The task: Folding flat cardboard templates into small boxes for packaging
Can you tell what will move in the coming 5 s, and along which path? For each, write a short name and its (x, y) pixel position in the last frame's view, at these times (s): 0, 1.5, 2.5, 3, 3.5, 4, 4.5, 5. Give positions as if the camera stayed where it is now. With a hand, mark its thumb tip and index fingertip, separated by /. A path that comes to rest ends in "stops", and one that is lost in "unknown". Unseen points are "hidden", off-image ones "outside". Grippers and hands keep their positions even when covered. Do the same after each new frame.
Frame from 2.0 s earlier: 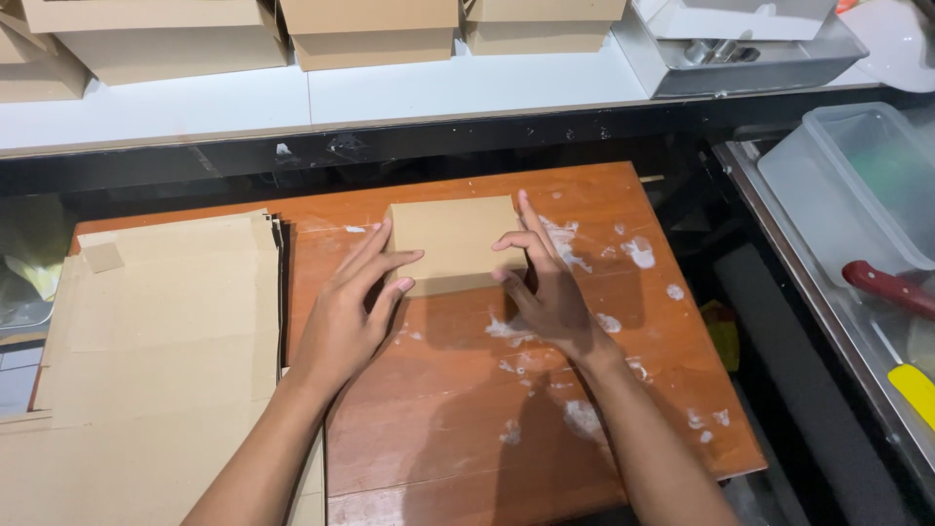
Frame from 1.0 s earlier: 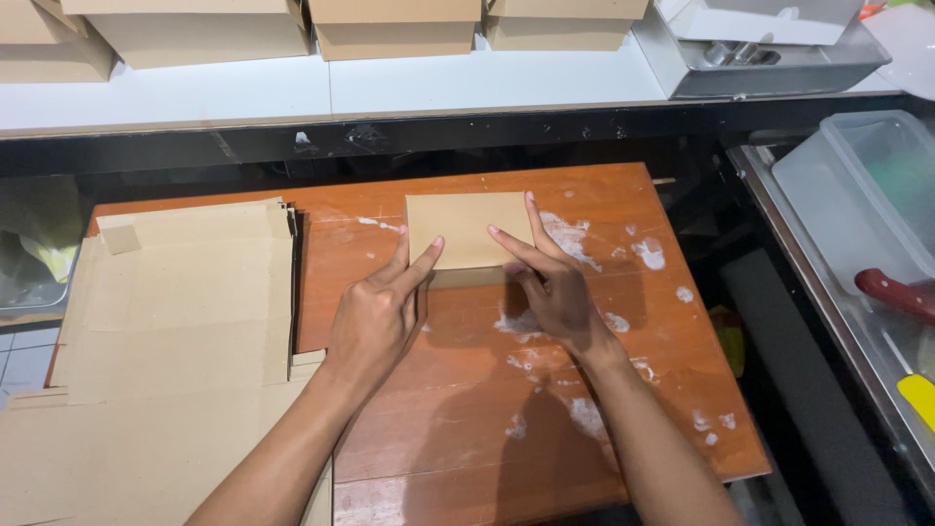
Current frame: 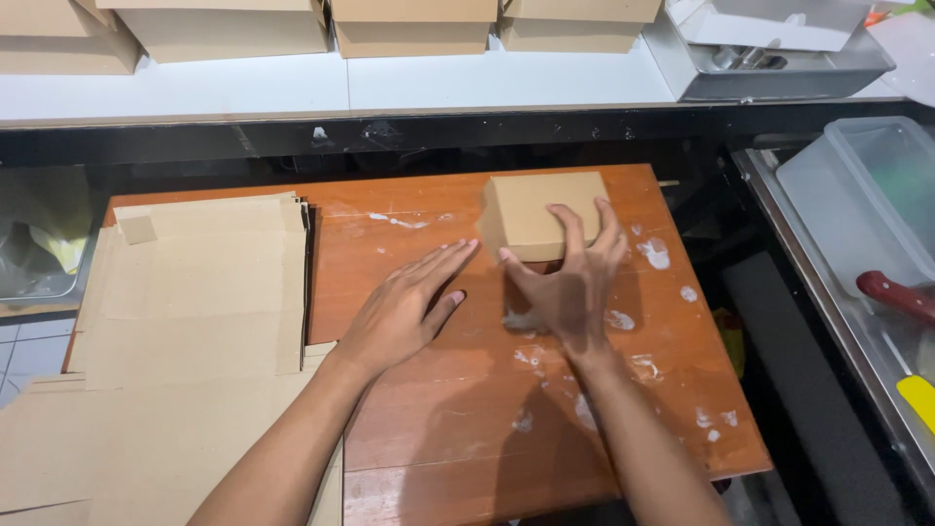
folded brown cardboard box: (544, 216) (621, 201) stops
brown cardboard box template: (187, 365) (183, 409) (444, 400) (456, 377) (453, 383) (468, 380) (456, 391) (455, 391)
left hand: (459, 297)/(475, 245) (18, 439)/outside (325, 444)/(313, 430) (328, 272)/(340, 237) (366, 249)/(383, 233) (383, 278)/(392, 240) stops
right hand: (511, 258)/(554, 208) (597, 242)/(607, 223) (515, 299)/(498, 272) (515, 296)/(526, 219) (521, 269)/(518, 225) (520, 265)/(528, 258) (505, 278)/(512, 255) (511, 269)/(514, 245)

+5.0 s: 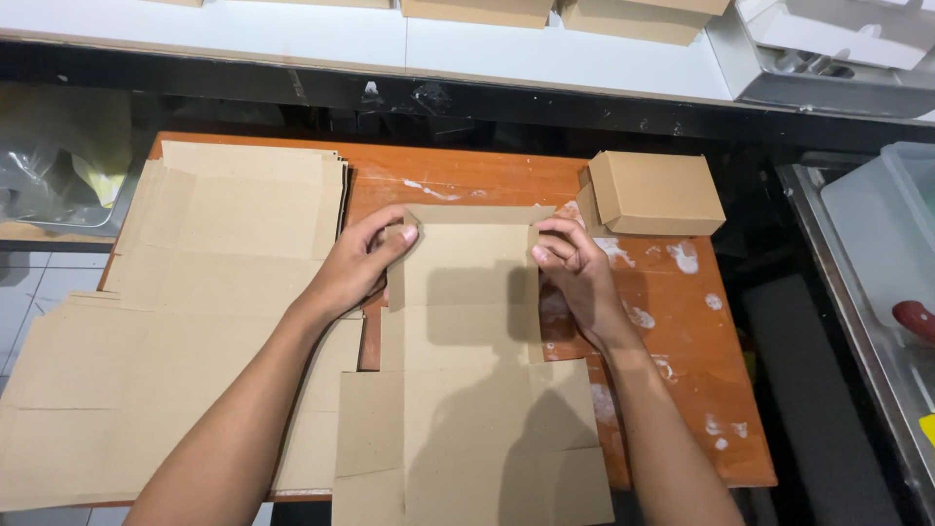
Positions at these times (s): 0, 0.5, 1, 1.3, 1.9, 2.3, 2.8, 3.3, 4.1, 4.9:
brown cardboard box template: (470, 365) (481, 349) (478, 351) (489, 367) (481, 361) (479, 355) (476, 354) (479, 335) (485, 269) (478, 357)
left hand: (408, 241)/(423, 208) (388, 227)/(403, 209) (365, 397)/(377, 355) (393, 436)/(414, 394) (419, 525)/(380, 406) (377, 464)/(340, 402) (394, 473)/(344, 408) (410, 432)/(363, 348) (427, 312)/(394, 243) (454, 404)/(364, 308)
right hand: (539, 254)/(544, 231) (597, 248)/(598, 233) (609, 407)/(610, 376) (607, 427)/(577, 401) (593, 456)/(626, 406) (612, 451)/(619, 425) (589, 444)/(612, 403) (587, 419)/(571, 418) (543, 316)/(554, 328) (551, 425)/(563, 444)

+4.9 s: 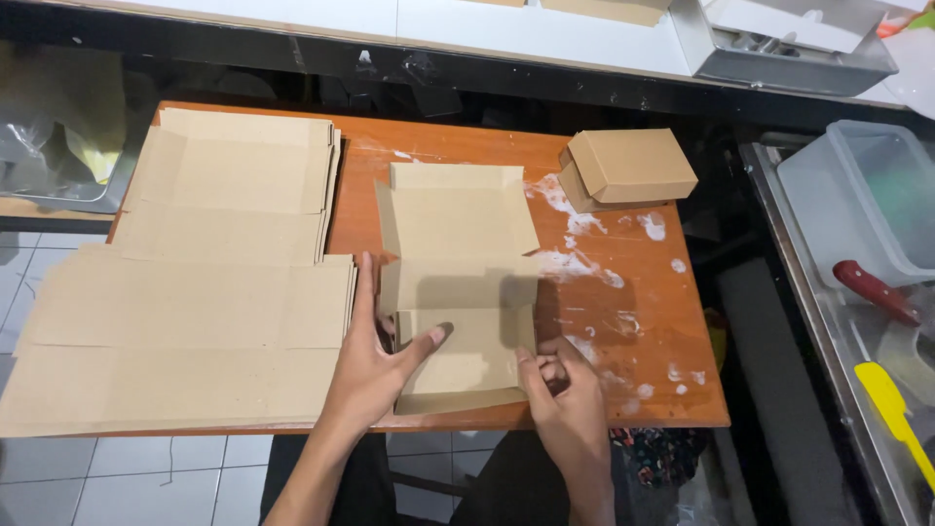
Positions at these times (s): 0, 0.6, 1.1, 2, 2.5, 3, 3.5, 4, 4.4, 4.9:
brown cardboard box template: (460, 289) (462, 323) (468, 324) (462, 337) (454, 341) (451, 332) (457, 332) (464, 330) (467, 325) (456, 327)
left hand: (439, 329)/(359, 250) (414, 309)/(391, 293) (380, 318)/(403, 286) (351, 335)/(372, 319) (318, 327)/(398, 298) (342, 339)/(384, 320) (398, 374)/(350, 317) (401, 382)/(394, 299) (403, 384)/(398, 300) (401, 365)/(324, 275)
right hand: (525, 353)/(536, 370) (534, 325)/(546, 293) (543, 307)/(527, 280) (535, 345)/(530, 316) (522, 351)/(515, 327) (501, 337)/(498, 314) (505, 352)/(503, 315) (519, 318)/(506, 304) (538, 294)/(519, 304) (509, 317)/(499, 301)

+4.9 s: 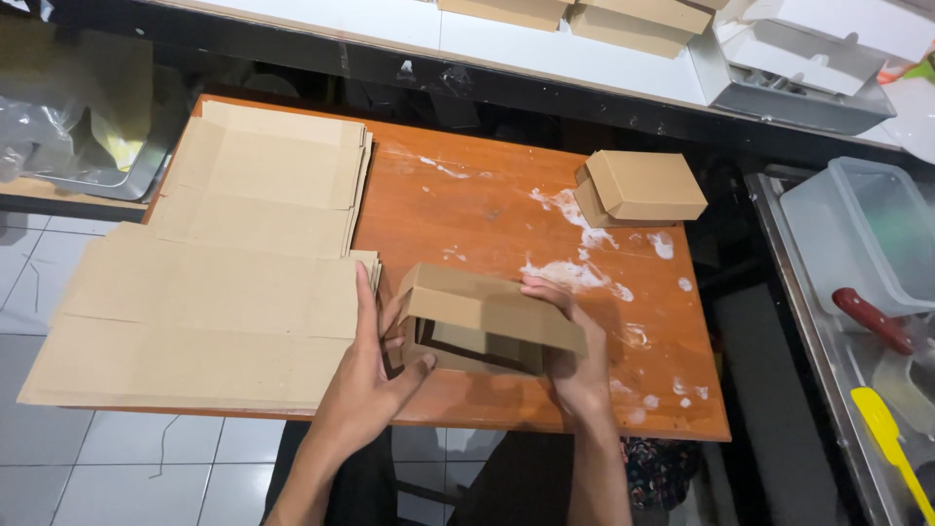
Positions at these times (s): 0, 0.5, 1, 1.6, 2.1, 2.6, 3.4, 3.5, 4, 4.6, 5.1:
brown cardboard box template: (482, 320) (488, 323) (481, 320) (477, 314) (491, 302) (507, 281) (678, 164) (685, 167) (685, 160) (681, 165) (673, 167)
left hand: (430, 353)/(361, 263) (399, 368)/(444, 301) (421, 353)/(436, 285) (437, 347)/(433, 284) (449, 338)/(449, 281) (480, 311)/(453, 257) (655, 190)/(642, 134) (659, 191)/(650, 135) (659, 185)/(650, 131) (667, 207)/(637, 124) (283, 268)/(274, 224)
right hand: (532, 314)/(524, 299) (569, 321)/(551, 318) (554, 363)/(542, 317) (521, 362)/(550, 307) (539, 355)/(550, 299) (514, 340)/(563, 279) (707, 186)/(731, 153) (717, 184)/(737, 156) (716, 179)/(753, 149) (732, 180)/(782, 152) (578, 351)/(585, 319)

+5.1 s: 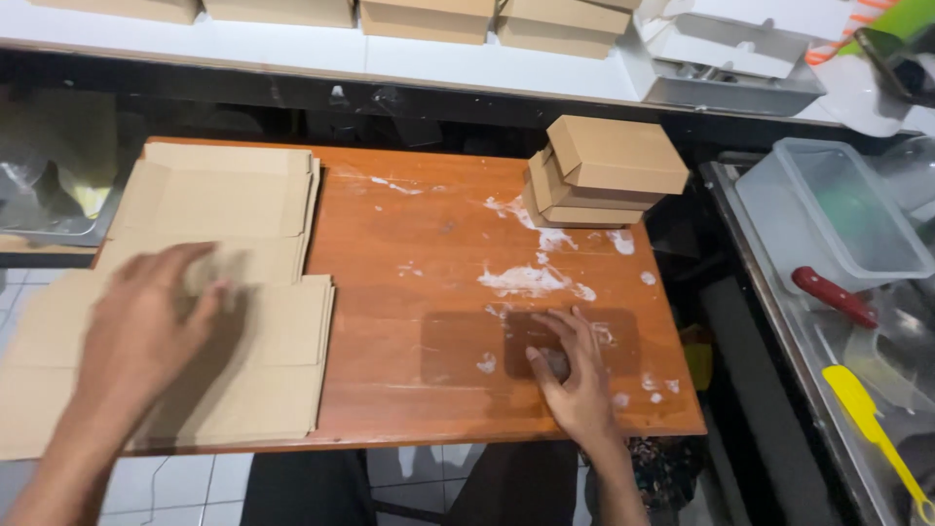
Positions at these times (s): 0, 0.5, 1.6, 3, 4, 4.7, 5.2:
brown cardboard box template: (202, 285) (197, 299) (405, 307) (407, 338) (404, 325) stops
left hand: (222, 294)/(212, 252) (65, 330)/(16, 327) (267, 427)/(266, 440) (296, 444)/(299, 377) (285, 450)/(290, 359) (295, 440)/(309, 353) (291, 444)/(307, 354)
right hand: (531, 354)/(535, 320) (331, 352)/(328, 345) (542, 384)/(534, 407) (525, 428)/(533, 398) (540, 403)/(561, 381) (533, 405)/(571, 381) (536, 397)/(568, 366)

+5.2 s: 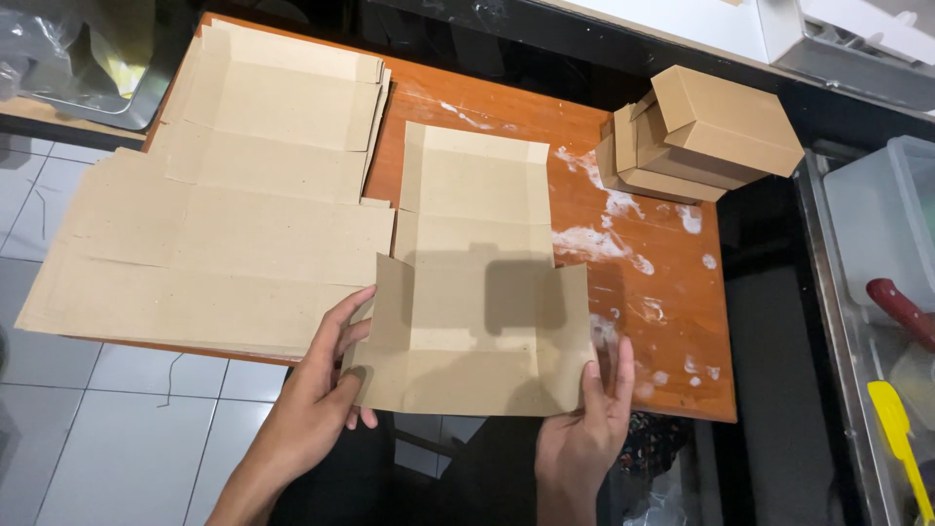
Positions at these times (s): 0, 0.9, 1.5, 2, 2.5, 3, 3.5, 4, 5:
brown cardboard box template: (475, 275) (469, 273) (472, 263) (475, 244) (475, 244) (486, 245) (485, 248) (503, 270) (547, 289)
left hand: (348, 376)/(369, 288) (347, 392)/(383, 293) (388, 308)/(385, 252) (403, 277)/(418, 227) (420, 270)/(457, 275) (483, 337)/(484, 274) (430, 258)/(400, 215) (435, 221)/(387, 163) (476, 242)/(448, 292)
right hand: (595, 368)/(627, 341) (581, 358)/(590, 322) (566, 327)/(577, 313) (559, 323)/(594, 313) (550, 319)/(577, 286) (470, 389)/(541, 312) (483, 353)/(530, 324) (515, 380)/(557, 346) (496, 370)/(576, 331)

